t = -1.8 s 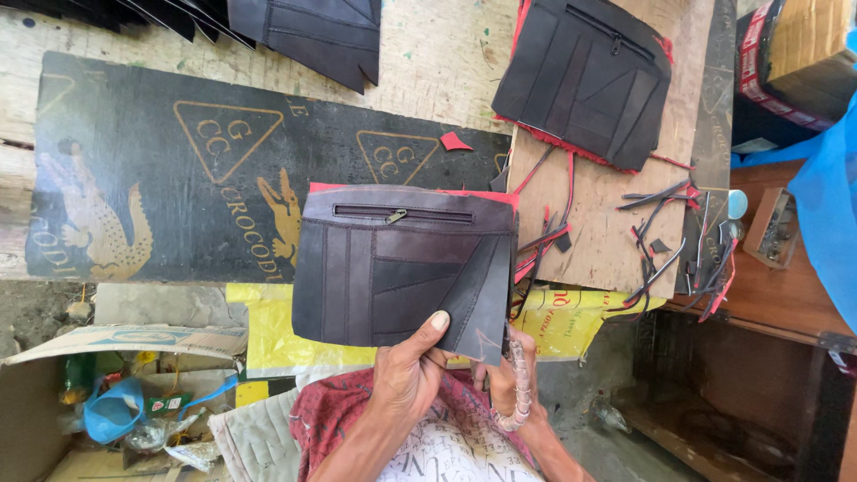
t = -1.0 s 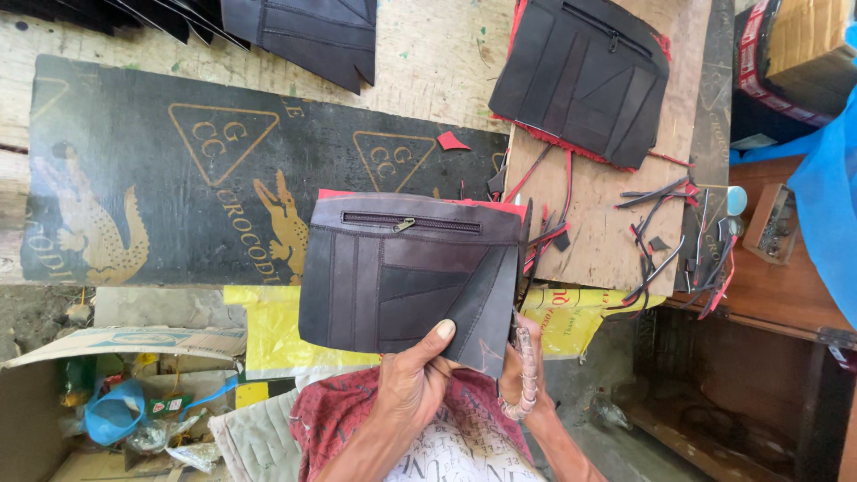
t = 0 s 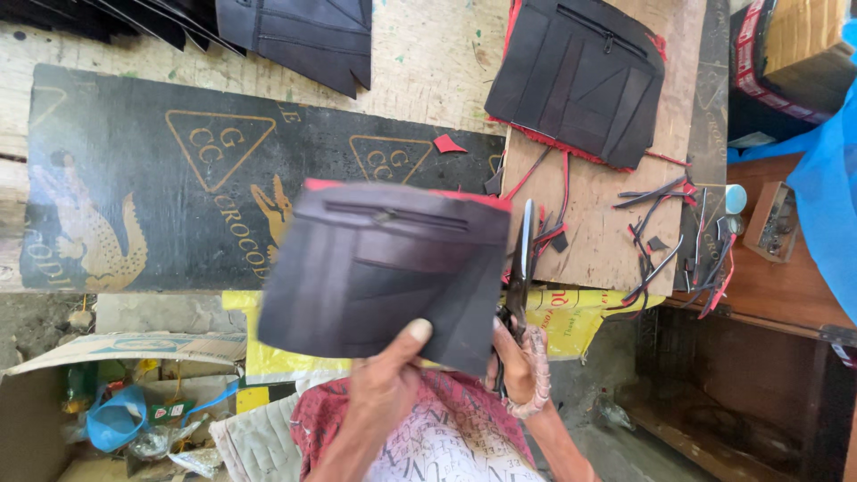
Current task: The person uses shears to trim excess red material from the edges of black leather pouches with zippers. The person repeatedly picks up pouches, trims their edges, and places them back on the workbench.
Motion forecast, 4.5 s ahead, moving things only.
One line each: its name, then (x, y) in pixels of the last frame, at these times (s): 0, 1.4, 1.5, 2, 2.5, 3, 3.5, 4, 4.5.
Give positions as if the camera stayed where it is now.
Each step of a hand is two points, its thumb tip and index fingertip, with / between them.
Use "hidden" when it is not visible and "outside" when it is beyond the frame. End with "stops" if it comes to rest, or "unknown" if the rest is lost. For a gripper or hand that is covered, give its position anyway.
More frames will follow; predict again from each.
black leather zippered pouch: (388, 277) (382, 207) (378, 208) (352, 30) outside (344, 42) (374, 182) (374, 183) (355, 167)
large metal shears with wrapped handle: (518, 301) (510, 262) (503, 263) (515, 269) (511, 271) (513, 270) (509, 234) (505, 242) (463, 309)
left hand: (414, 328)/(401, 300) (421, 275)/(402, 253) (420, 277)/(400, 257) (364, 122)/(347, 89) (367, 42)/(334, 14) (381, 126)/(347, 88) (416, 238)/(384, 214) (415, 246)/(417, 238) (404, 228)/(408, 226)
right hand: (490, 325)/(485, 346) (472, 284)/(478, 297) (468, 288)/(473, 301) (479, 294)/(471, 301) (478, 297)/(471, 303) (476, 296)/(471, 300) (473, 252)/(474, 262) (473, 257)/(473, 266) (449, 347)/(440, 344)

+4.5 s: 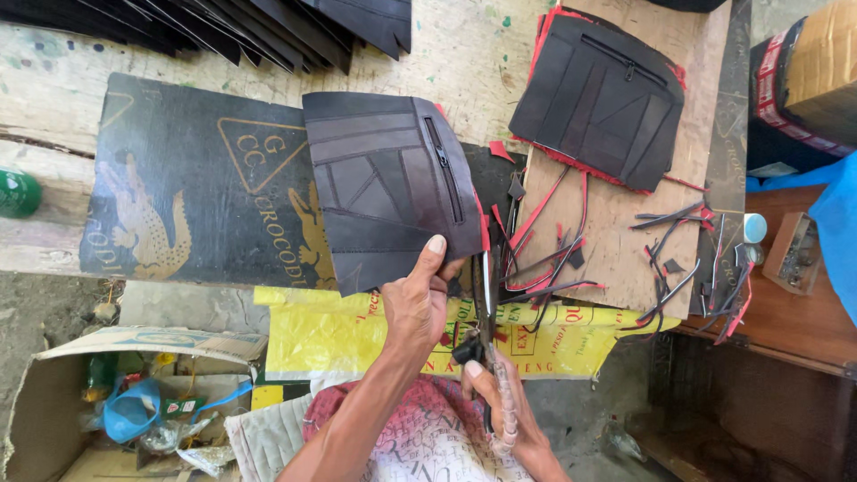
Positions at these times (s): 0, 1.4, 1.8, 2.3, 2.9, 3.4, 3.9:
black leather zippered pouch: (391, 187) (401, 197) (401, 198) (400, 202) (401, 204) (403, 210) (407, 224)
left hand: (433, 246)/(437, 245) (444, 252)/(435, 232) (443, 251)/(430, 229) (449, 261)/(442, 246) (450, 263)/(447, 252) (450, 274)/(459, 275) (451, 294)/(459, 295)
right hand: (472, 364)/(462, 362) (469, 344)/(466, 352) (464, 347)/(465, 351) (473, 355)/(470, 361) stops

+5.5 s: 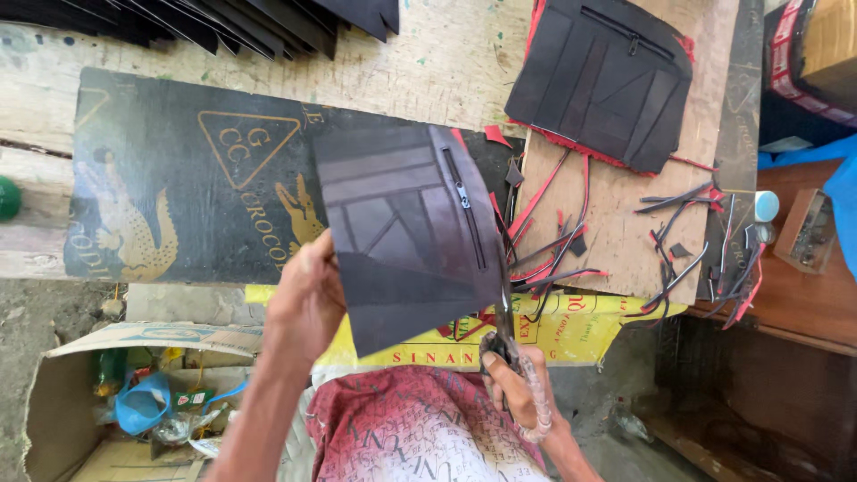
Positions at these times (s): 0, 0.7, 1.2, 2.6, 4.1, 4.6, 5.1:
black leather zippered pouch: (410, 232) (385, 225) (399, 241) (403, 245) stops
large metal shears with wrapped handle: (505, 325) (490, 333) (498, 341) (499, 344) stops
left hand: (319, 260)/(360, 227) (374, 279)/(376, 236) (383, 290)/(386, 247) (385, 294)/(388, 251) (378, 282)/(377, 245) (378, 280)/(376, 241) (379, 285)/(382, 248)
right hand: (487, 355)/(488, 374) (470, 364)/(474, 380) (476, 361)/(476, 374) stops

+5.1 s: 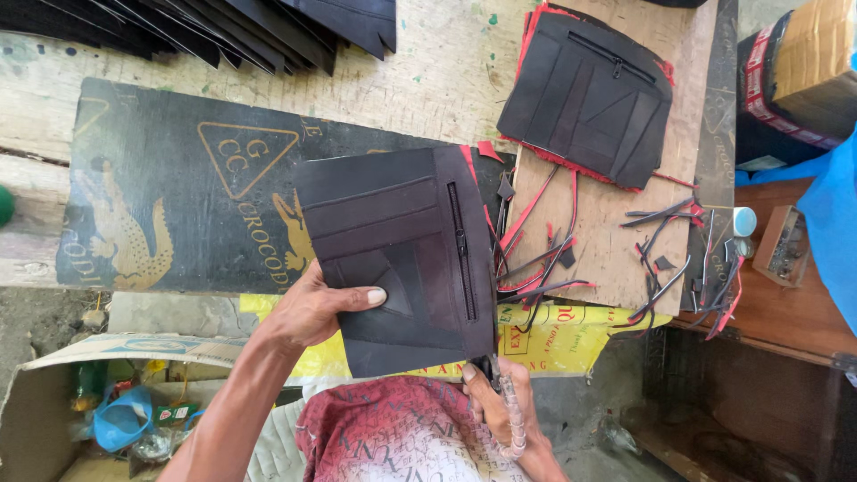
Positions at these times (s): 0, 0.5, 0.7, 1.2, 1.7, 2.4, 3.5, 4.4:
black leather zippered pouch: (402, 258) (406, 260) (407, 258) (402, 264) (412, 278) (414, 281) (420, 288) (425, 301)
large metal shears with wrapped handle: (493, 360) (496, 362) (497, 361) (496, 360) (507, 358) stops
left hand: (377, 295)/(381, 259) (378, 296)/(383, 257) (380, 296)/(383, 256) (381, 298)/(386, 259) (385, 312)/(393, 269) (387, 312)/(394, 270) (392, 309)/(395, 273) (395, 316)/(400, 276)
right hand: (468, 367)/(472, 385) (469, 369)/(473, 379) (471, 368)/(475, 380) (471, 373)/(474, 381) (480, 373)/(483, 374) (485, 377)/(481, 375) (486, 371)/(484, 378) (493, 378)/(487, 388)

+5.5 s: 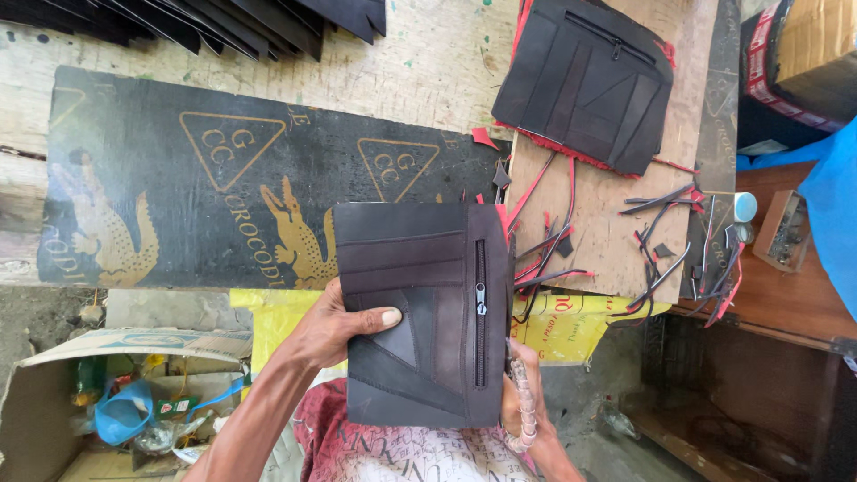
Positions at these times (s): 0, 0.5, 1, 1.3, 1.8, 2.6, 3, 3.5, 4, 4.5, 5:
black leather zippered pouch: (423, 315) (424, 316) (419, 320) (426, 331) (424, 334) (420, 343) (405, 350) (392, 183) (392, 186) (400, 183) (403, 192)
large metal shears with wrapped handle: (510, 347) (512, 350) (504, 351) (510, 343) (509, 345) (510, 339) (519, 329) (504, 319) (496, 316) (500, 314) (507, 266)
left hand: (396, 312)/(401, 281) (394, 314)/(400, 283) (392, 320)/(399, 286) (395, 329)/(403, 294) (393, 332)/(401, 298) (391, 337)/(400, 302) (382, 345)/(396, 308) (353, 306)/(362, 276) (330, 211)/(267, 150) (332, 196)/(306, 169) (374, 247)/(358, 218)
right hand: (497, 369)/(499, 343) (499, 368)/(491, 361) (494, 372)/(493, 365) (500, 363)/(497, 342) (499, 372)/(488, 357) (500, 363)/(500, 347) (495, 351)/(492, 365) (485, 344)/(491, 366) (474, 340)/(480, 365) (473, 337)/(479, 359) (476, 294)/(477, 312)

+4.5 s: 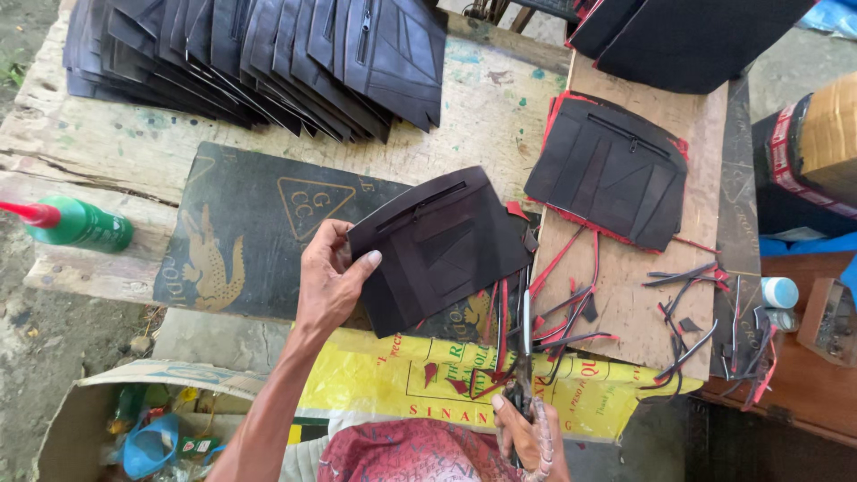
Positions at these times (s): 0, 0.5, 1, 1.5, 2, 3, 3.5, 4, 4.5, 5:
black leather zippered pouch: (438, 249) (440, 257) (451, 296) (431, 250) (438, 241) (441, 219) (440, 232) stops
large metal shears with wrapped handle: (522, 378) (529, 327) (510, 360) (535, 321) (525, 301) (508, 390) (489, 377) stops
left hand: (381, 256)/(364, 234) (413, 301)/(401, 276) (418, 343)/(404, 318) (444, 308)/(436, 285) (435, 288)/(432, 262) (452, 271)/(447, 245) (457, 290)/(448, 266) (459, 292)/(447, 266) stops
right hand: (496, 399)/(501, 422) (500, 351)/(501, 369) (481, 384)/(494, 406) (504, 346)/(502, 357) (497, 324)/(497, 334) (479, 413)/(482, 426) (469, 400)/(467, 400) (467, 399)/(473, 410) stops

